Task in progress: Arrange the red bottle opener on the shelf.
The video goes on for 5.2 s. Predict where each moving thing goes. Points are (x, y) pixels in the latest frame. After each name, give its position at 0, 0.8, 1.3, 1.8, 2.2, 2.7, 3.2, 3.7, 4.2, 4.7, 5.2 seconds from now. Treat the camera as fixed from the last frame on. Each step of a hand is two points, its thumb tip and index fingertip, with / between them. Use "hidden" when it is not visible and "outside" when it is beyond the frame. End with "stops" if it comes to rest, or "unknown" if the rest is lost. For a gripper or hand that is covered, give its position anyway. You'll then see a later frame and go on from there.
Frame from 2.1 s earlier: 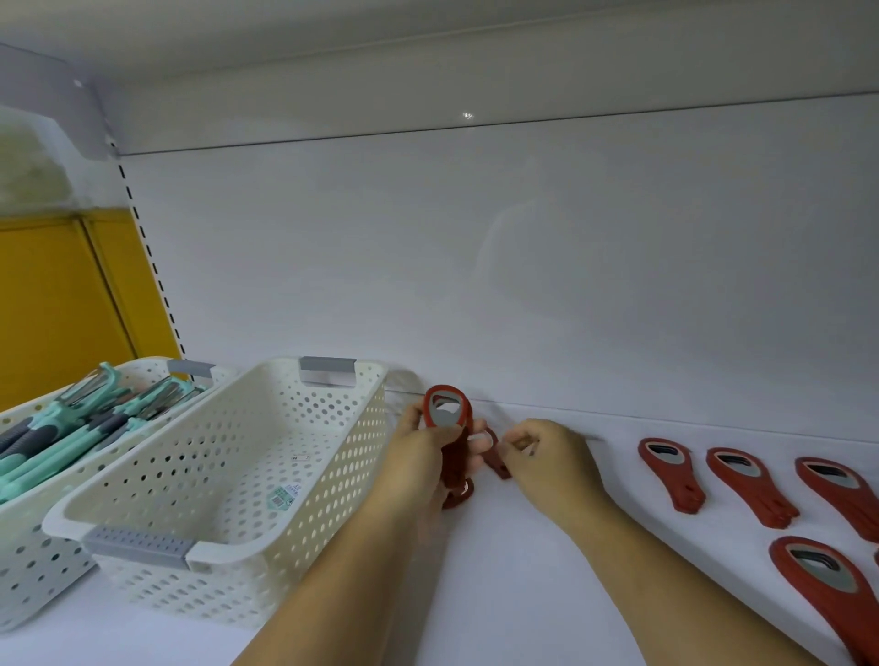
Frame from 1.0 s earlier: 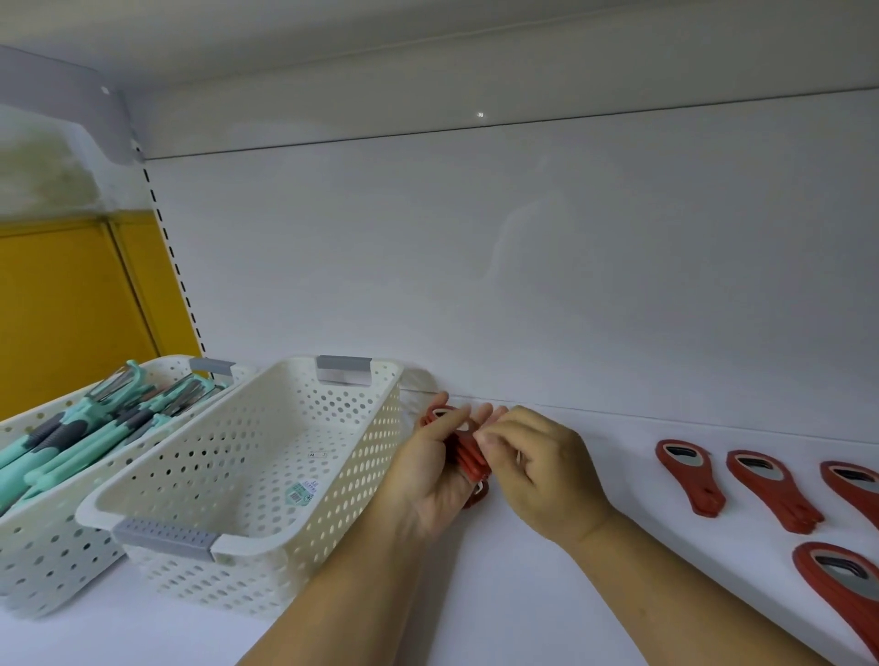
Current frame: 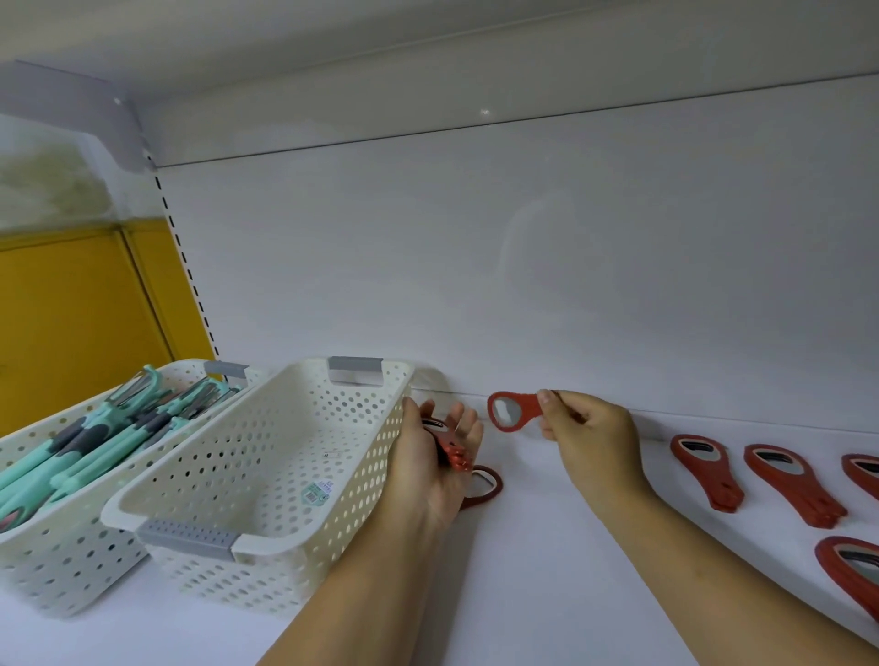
stack of red bottle openers: (448, 445) (435, 437) (451, 439) (495, 456) (546, 488) (710, 626) outside outside outside outside (706, 650)
red bottle opener: (522, 409) (431, 430) (447, 428) hidden hidden hidden hidden hidden hidden hidden hidden
red bottle opener: (479, 488) (482, 485) (537, 430) (518, 457) (551, 490) hidden hidden hidden hidden hidden hidden
left hand: (409, 392)/(438, 397) (448, 385)/(456, 392) (457, 383)/(464, 385) (512, 395)/(528, 395) (554, 427)/(556, 413) (742, 552)/(734, 532) outside outside/(844, 609) outside/(810, 601) outside/(839, 620) (725, 653)/(750, 554)
right hand: (543, 392)/(544, 415) (472, 489)/(476, 457) (549, 399)/(552, 391) (512, 394)/(509, 396) (577, 513)/(638, 560) outside outside outside outside outside outside

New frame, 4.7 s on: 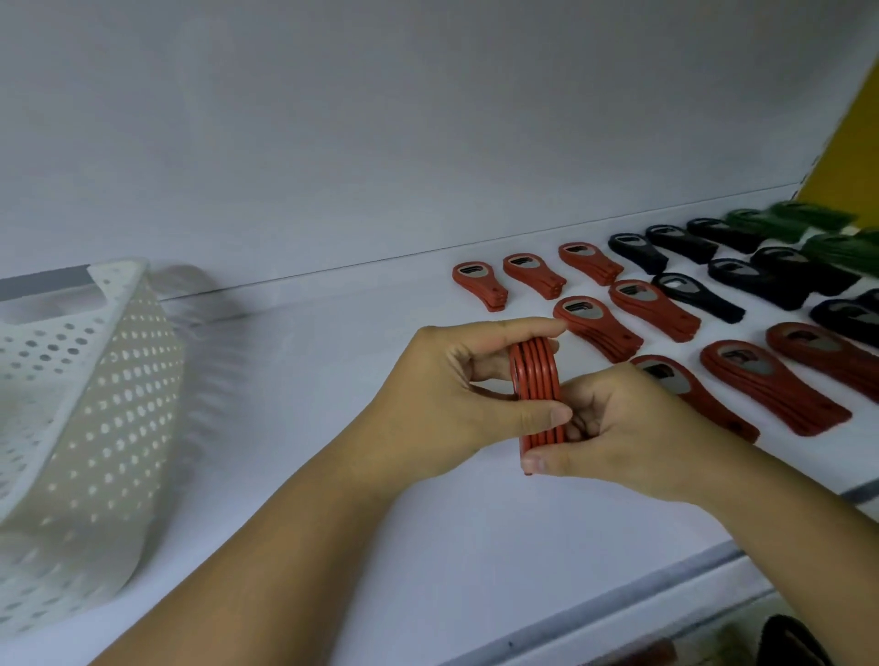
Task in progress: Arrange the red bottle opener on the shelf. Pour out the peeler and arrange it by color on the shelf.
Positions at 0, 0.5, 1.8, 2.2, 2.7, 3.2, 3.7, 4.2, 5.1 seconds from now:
stack of red bottle openers: (537, 398) (509, 388) (511, 356) stops
white perforated basket with gray handles: (62, 439) (62, 439) (62, 439) (62, 439) (8, 455) outside outside hidden hidden
white perforated basket with gray handles: outside outside outside outside outside hidden hidden outside (140, 370)
left hand: (559, 416)/(578, 326) (517, 389)/(521, 311) (440, 343)/(443, 346) unknown
right hand: (518, 476)/(521, 443) (501, 436)/(510, 435) (454, 300)/(518, 324) outside outside outside outside unknown

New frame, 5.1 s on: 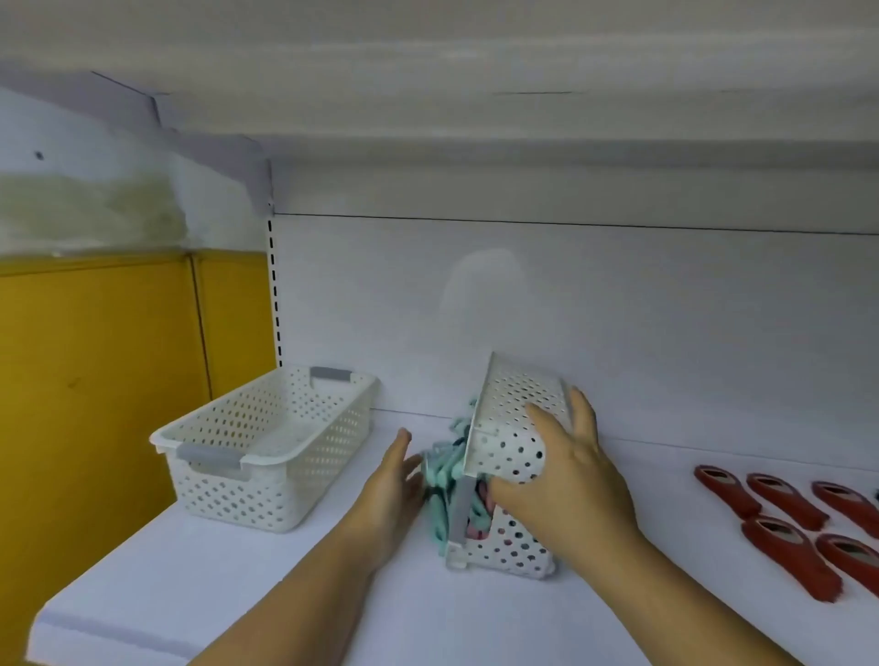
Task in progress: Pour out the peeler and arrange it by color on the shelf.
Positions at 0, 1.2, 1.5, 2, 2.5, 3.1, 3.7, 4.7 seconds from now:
white perforated basket with gray handles: (511, 467) (533, 472) (597, 459) (723, 443) (454, 327) (277, 338) (292, 394) (454, 412)
bunch of mint green peelers: (446, 481) (413, 495) (411, 493) (408, 499) (403, 490) stops
bunch of blue peelers: hidden (548, 510) (548, 510) (548, 510) (548, 510) (548, 510) (548, 510) (566, 480)
left hand: (409, 431)/(437, 441) (441, 480)/(449, 460) (432, 492)/(444, 467) (422, 475)/(436, 474) (497, 452)/(472, 432) (225, 399)/(222, 392) (193, 418)/(224, 416) (641, 532)/(590, 498)
right hand: (484, 469)/(530, 390) (556, 474)/(497, 409) (636, 478)/(573, 397) (784, 456)/(777, 364) (502, 379)/(570, 319) (588, 518)/(580, 469) (576, 490)/(573, 470) (643, 517)/(664, 523)

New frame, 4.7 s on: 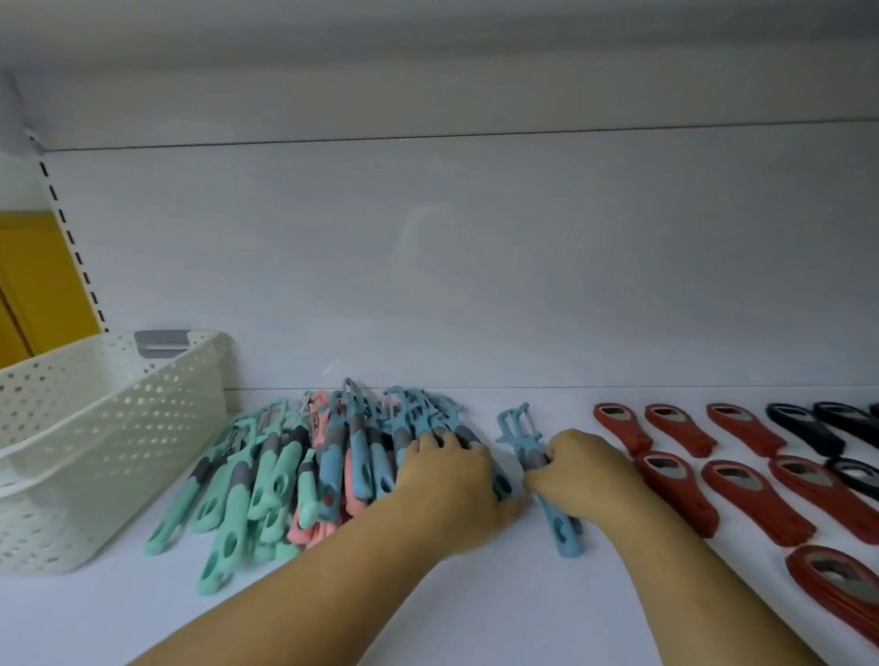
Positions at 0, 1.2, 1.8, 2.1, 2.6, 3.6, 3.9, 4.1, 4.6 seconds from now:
bunch of pink peelers: (323, 481) (344, 503) (362, 471) stops
bunch of blue peelers: (439, 446) (512, 459) (526, 458) (544, 454) (530, 445) (530, 456) (527, 451) (529, 452) (534, 449)
left hand: (521, 493)/(476, 460) (359, 443)/(350, 435) (396, 409)/(394, 418) (486, 438)/(483, 414) (533, 471)/(495, 391) (605, 559)/(556, 413) (596, 522)/(550, 421) (599, 535)/(561, 430) (550, 456)/(554, 400)
right hand: (530, 473)/(551, 476) (405, 471)/(443, 454) (463, 463)/(475, 470) (541, 424)/(535, 428) (533, 417)/(541, 436) (559, 413)/(553, 421) (567, 408)/(558, 418) (555, 425)/(543, 445) (557, 406)/(555, 386)

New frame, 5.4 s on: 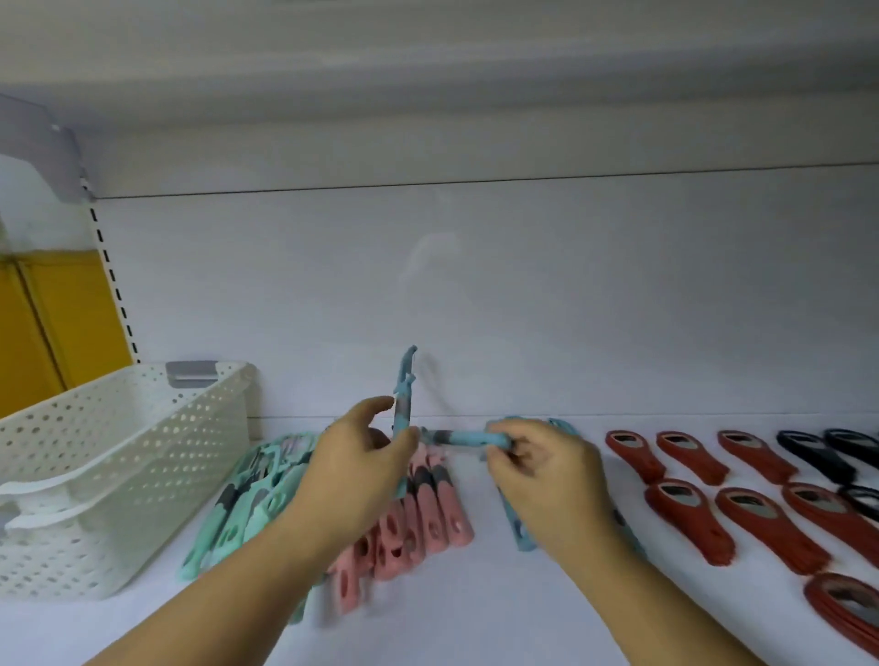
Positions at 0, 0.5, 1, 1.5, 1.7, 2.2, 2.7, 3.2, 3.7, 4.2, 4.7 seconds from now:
bunch of pink peelers: (405, 519) (405, 519) (405, 519) (405, 519) (405, 519) (405, 519) (405, 519) (405, 519) (387, 499) (392, 499) (386, 506)
blue peeler with gray grip: (404, 409) (535, 456) (526, 445) hidden hidden hidden hidden hidden hidden hidden hidden
blue peeler with gray grip: (464, 438) (561, 412) (579, 462) hidden hidden hidden hidden hidden hidden hidden hidden
left hand: (411, 419)/(407, 393) (553, 452)/(547, 459) (552, 464)/(537, 434) (560, 488)/(555, 413) (558, 475)/(556, 419) (585, 494)/(552, 438) (632, 545)/(584, 436) (654, 547)/(577, 426) (399, 525)/(393, 443) (316, 538)/(327, 477) (386, 492)/(384, 457)
right hand: (491, 446)/(483, 433) (577, 436)/(576, 425) (579, 448)/(564, 448) (571, 462)/(560, 464) (569, 459)/(552, 457) (598, 480)/(562, 459) (600, 464)/(583, 434) (591, 460)/(571, 460) (452, 479)/(442, 469) (340, 529)/(355, 474) (401, 468)/(418, 463)

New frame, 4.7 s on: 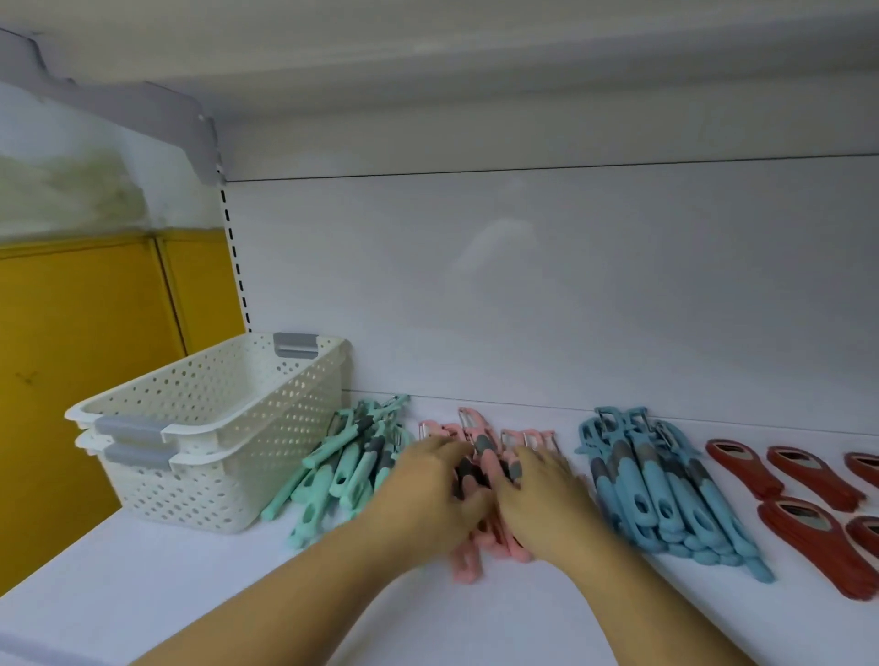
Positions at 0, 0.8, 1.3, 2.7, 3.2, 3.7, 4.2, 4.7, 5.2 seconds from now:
bunch of mint green peelers: (341, 467) (341, 467) (341, 467) (341, 467) (341, 467) (341, 467) (373, 453) (378, 451) (379, 448)
bunch of pink peelers: (483, 488) (504, 478) (514, 481) (513, 471) stops
left hand: (483, 474)/(478, 440) (531, 468)/(533, 454) (537, 454)/(518, 437) (527, 460)/(512, 414) (561, 544)/(553, 435) (462, 426)/(459, 379) (378, 455)/(378, 422) (392, 525)/(375, 424) (390, 475)/(391, 425)
right hand: (494, 453)/(505, 450) (531, 456)/(517, 449) (529, 447)/(522, 449) (542, 459)/(530, 426) (523, 432)/(531, 424) (498, 425)/(510, 382) (348, 447)/(394, 443) (369, 450)/(380, 436) (382, 424)/(382, 429)

